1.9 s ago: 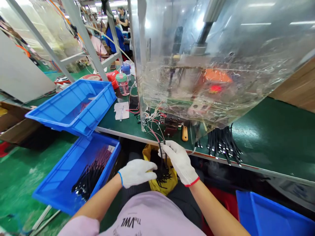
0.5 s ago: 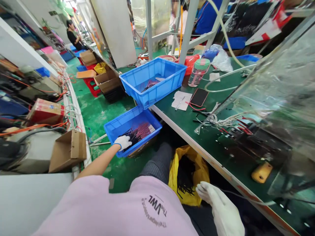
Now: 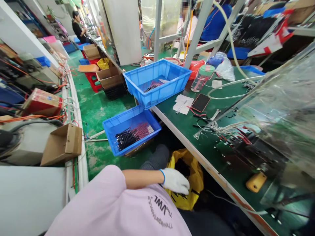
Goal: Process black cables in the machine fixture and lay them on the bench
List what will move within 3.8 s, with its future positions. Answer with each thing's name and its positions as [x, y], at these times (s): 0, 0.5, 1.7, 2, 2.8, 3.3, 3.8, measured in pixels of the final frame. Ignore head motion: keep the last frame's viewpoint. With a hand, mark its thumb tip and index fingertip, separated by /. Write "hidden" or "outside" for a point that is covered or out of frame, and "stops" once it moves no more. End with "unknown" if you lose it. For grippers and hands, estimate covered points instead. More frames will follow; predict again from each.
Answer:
left hand: [189, 194]/[187, 193] [183, 182]/[182, 185] [194, 213]/[193, 214] unknown

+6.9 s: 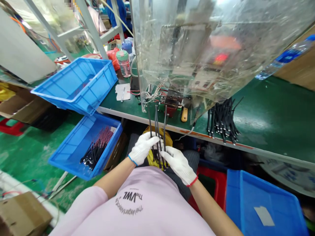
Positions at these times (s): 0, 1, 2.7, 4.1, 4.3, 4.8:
first pair of black cables: [158, 136] [160, 139] [154, 142] [169, 145] [167, 140] [167, 126]
left hand: [160, 138]/[160, 137] [163, 141]/[162, 137] [156, 131]/[155, 132] [169, 156]/[171, 156] [165, 159]/[166, 160] [171, 136]/[171, 140]

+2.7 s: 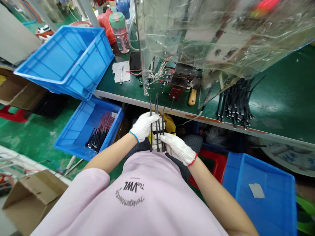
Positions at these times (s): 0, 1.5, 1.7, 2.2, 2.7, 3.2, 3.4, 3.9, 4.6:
first pair of black cables: [157, 128] [175, 130] [172, 125] [173, 110] [172, 108] [171, 108] [171, 108] [173, 105] [171, 108]
left hand: [160, 116]/[159, 117] [174, 141]/[177, 142] [169, 145]/[170, 146] [178, 121]/[177, 125] [169, 121]/[170, 124] [162, 125]/[163, 127] [162, 125]/[164, 127] [164, 106]/[170, 109] [169, 116]/[171, 118]
right hand: [159, 136]/[155, 137] [178, 113]/[173, 116] [178, 98]/[175, 100] [173, 100]/[170, 107] [173, 92]/[170, 97] [172, 92]/[170, 96] [173, 92]/[169, 96] [176, 105]/[173, 106] [239, 84]/[240, 88]

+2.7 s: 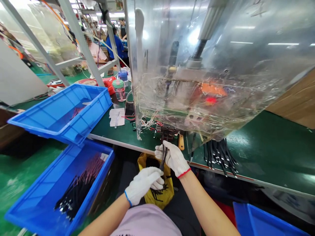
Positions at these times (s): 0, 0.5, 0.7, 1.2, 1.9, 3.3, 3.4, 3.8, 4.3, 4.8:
first pair of black cables: [163, 157] [163, 157] [163, 157] [164, 155] [163, 156] [163, 151] [164, 151] [163, 161] [149, 176] [150, 177]
second pair of black cables: hidden hidden hidden hidden hidden hidden hidden [188, 173] [164, 166] [164, 163]
left hand: [162, 173]/[163, 174] [155, 175]/[157, 176] [155, 175]/[157, 176] [156, 158]/[162, 158] [161, 167]/[164, 166] [164, 163]/[167, 168] [164, 163]/[167, 168] [164, 174]/[165, 181] [153, 180]/[155, 182] [153, 176]/[157, 178]
right hand: [163, 141]/[161, 147] [162, 140]/[160, 145] [163, 141]/[160, 146] [167, 155]/[164, 154] [213, 134]/[215, 136] unknown

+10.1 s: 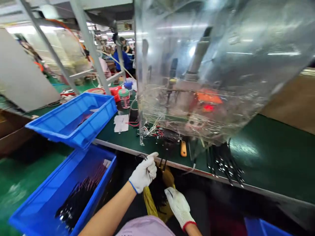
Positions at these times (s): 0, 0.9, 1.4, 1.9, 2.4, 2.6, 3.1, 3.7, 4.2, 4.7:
first pair of black cables: [145, 159] hidden hidden hidden hidden [143, 188] [147, 186] [140, 180] [140, 179] [134, 178]
second pair of black cables: [162, 165] hidden hidden hidden hidden [149, 182] [153, 180] [148, 176] [147, 176] [145, 181]
third pair of black cables: hidden hidden hidden hidden [170, 169] [164, 171] [165, 168] [166, 163] [164, 161] [163, 163]
left hand: [153, 159]/[156, 155] [172, 171]/[174, 169] unknown

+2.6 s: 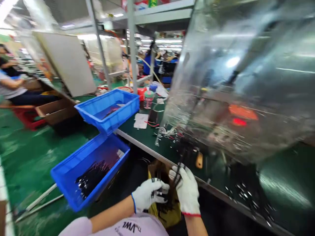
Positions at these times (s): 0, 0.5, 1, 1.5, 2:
first pair of black cables: [153, 184] [158, 182] [153, 175] [152, 174] [146, 172]
second pair of black cables: [159, 180] [166, 179] [160, 174] [159, 174] [156, 179]
third pair of black cables: [177, 176] [179, 172] [180, 168] [179, 167] [177, 168]
left hand: [162, 185]/[164, 187] [167, 177]/[172, 181] [162, 175]/[167, 178] [161, 175]/[165, 178] [152, 194]/[152, 200]
right hand: [181, 169]/[181, 167] [182, 158]/[178, 161] [182, 152]/[179, 157] [181, 152]/[178, 156] [173, 172]/[162, 179]

